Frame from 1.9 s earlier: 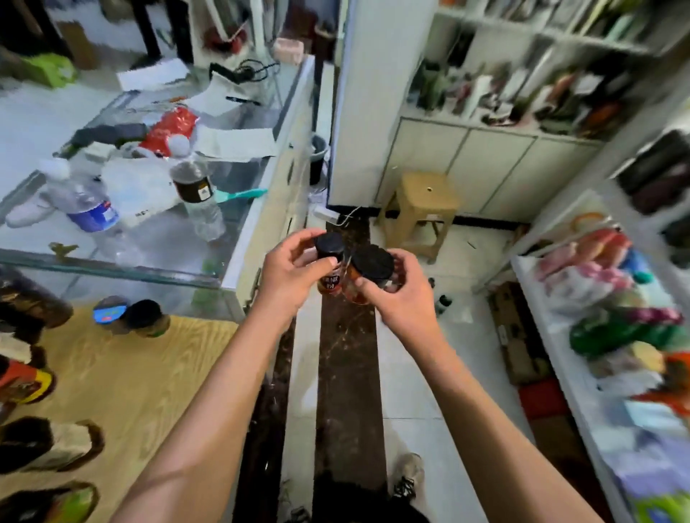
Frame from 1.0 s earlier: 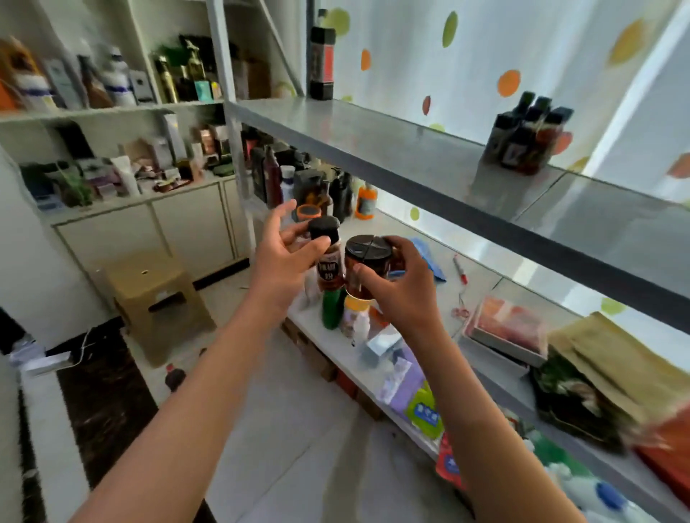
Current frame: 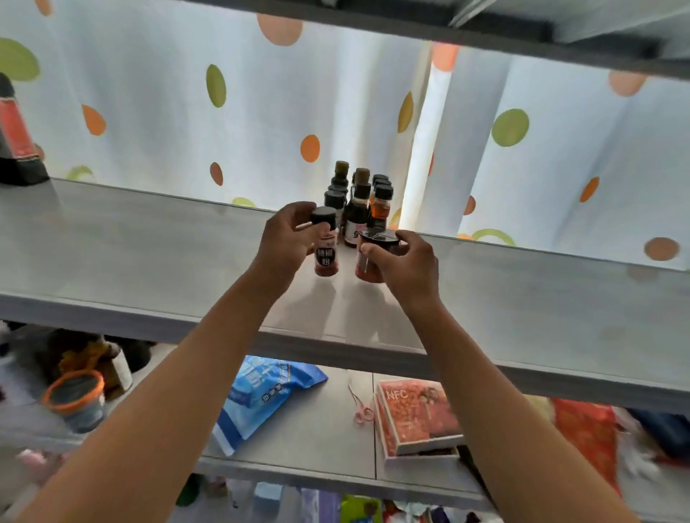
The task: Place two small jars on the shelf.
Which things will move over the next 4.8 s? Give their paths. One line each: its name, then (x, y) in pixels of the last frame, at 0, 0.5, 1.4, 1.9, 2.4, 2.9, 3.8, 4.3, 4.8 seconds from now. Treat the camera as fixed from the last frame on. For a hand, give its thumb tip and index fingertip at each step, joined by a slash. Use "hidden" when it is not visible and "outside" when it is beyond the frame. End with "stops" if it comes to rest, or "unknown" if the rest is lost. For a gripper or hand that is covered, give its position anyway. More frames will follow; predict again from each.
slim spice jar with black cap: (325, 242) (333, 230) stops
wide red jar with black lid: (375, 254) (368, 242) stops
left hand: (325, 225)/(316, 208) (336, 218)/(332, 199) (338, 223)/(329, 188) (340, 294)/(335, 241) outside unknown
right hand: (364, 243)/(386, 232) (359, 236)/(369, 233) (362, 251)/(395, 231) (362, 286)/(383, 239) outside/(314, 444) unknown

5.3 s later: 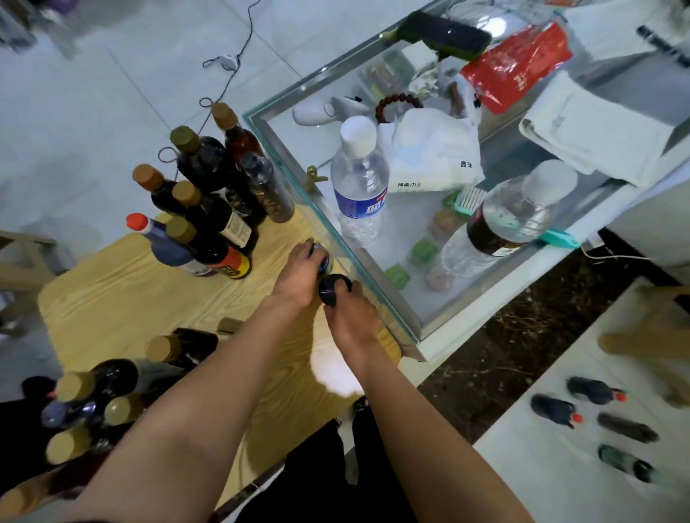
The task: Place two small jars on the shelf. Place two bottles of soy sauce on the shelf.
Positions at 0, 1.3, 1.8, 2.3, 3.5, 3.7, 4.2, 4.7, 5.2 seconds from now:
small jar with blue lid: (319, 260) outside hidden hidden hidden hidden hidden hidden hidden
small jar with black lid and green label: (334, 289) outside hidden hidden hidden hidden hidden hidden hidden
left hand: (322, 269)/(323, 251) outside unknown
right hand: (330, 305)/(339, 288) outside unknown

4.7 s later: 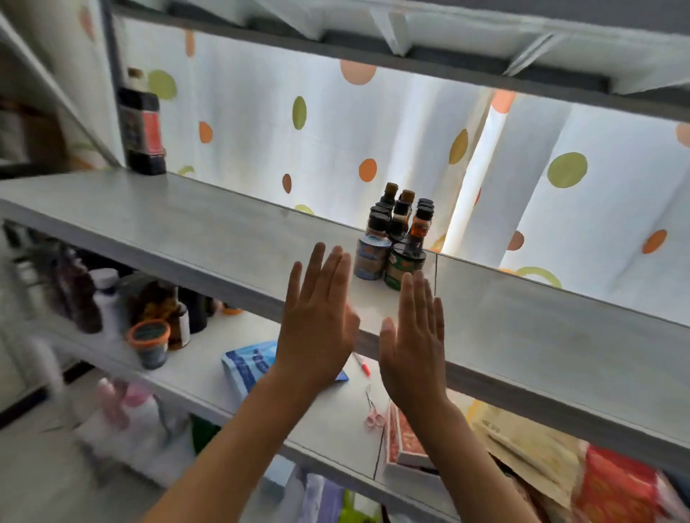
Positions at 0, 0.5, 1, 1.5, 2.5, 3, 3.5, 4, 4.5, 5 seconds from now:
left hand: (345, 306)/(346, 257) outside/(219, 500) unknown
right hand: (388, 321)/(408, 275) outside/(311, 461) unknown

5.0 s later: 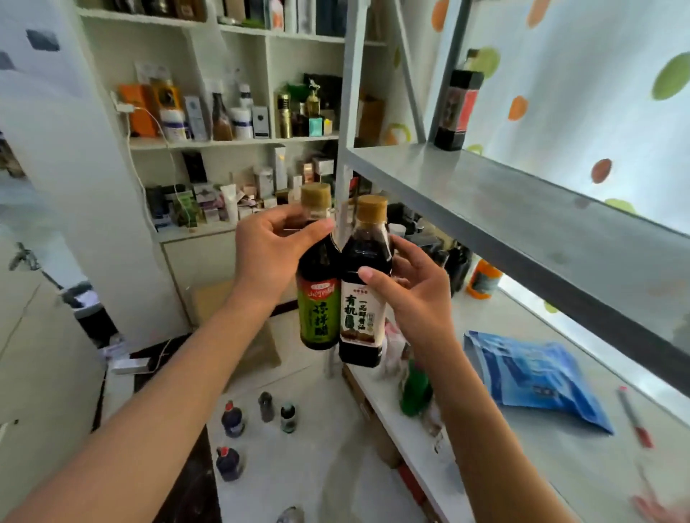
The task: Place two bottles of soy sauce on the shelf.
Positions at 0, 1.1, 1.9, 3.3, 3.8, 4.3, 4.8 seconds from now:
dark sauce bottle with green label: (318, 275) (435, 116) (446, 130) (470, 116) stops
square soy sauce bottle with cream label: (364, 287) (461, 120) (471, 134) (506, 118) (488, 119) stops
left hand: (332, 221)/(324, 206) (455, 74)/(453, 74) (449, 156)/(439, 136) (468, 136)/(457, 130) (444, 130)/(437, 127) (438, 135)/(438, 124) (419, 165)/(417, 143)
right hand: (363, 273)/(380, 238) (462, 100)/(476, 93) (452, 159)/(474, 146) (488, 139)/(509, 129) (472, 138)/(492, 129) (466, 140)/(483, 139) (438, 160)/(453, 145)

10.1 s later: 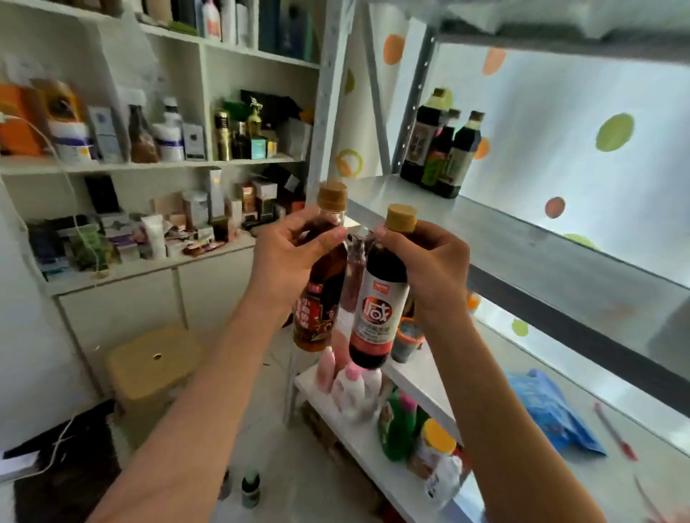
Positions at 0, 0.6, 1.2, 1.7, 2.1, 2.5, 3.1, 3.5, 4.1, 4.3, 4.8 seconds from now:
amber sauce bottle with dark red label: (320, 272) (357, 180) (405, 138) (407, 140) (408, 141) (406, 142) (408, 134) (408, 134) (408, 134) (408, 134) hidden
soy sauce bottle with white and red label: (383, 291) (389, 192) (448, 148) (443, 146) (428, 144) (423, 146) (424, 146) (424, 146) (424, 146) (424, 146) hidden
left hand: (344, 229)/(342, 215) (372, 140)/(366, 128) (423, 101)/(420, 104) (419, 109)/(416, 107) (423, 111)/(422, 108) (421, 112)/(416, 108) (417, 117)/(413, 101) (419, 139)/(417, 121) (379, 221)/(369, 180) (324, 276)/(304, 228) outside
right hand: (376, 228)/(385, 225) (390, 141)/(399, 141) (445, 101)/(453, 109) (446, 101)/(452, 110) (430, 103)/(437, 114) (425, 106)/(434, 115) (426, 108)/(441, 112) (422, 143)/(439, 130) (397, 203)/(392, 178) (349, 270)/(337, 240) outside

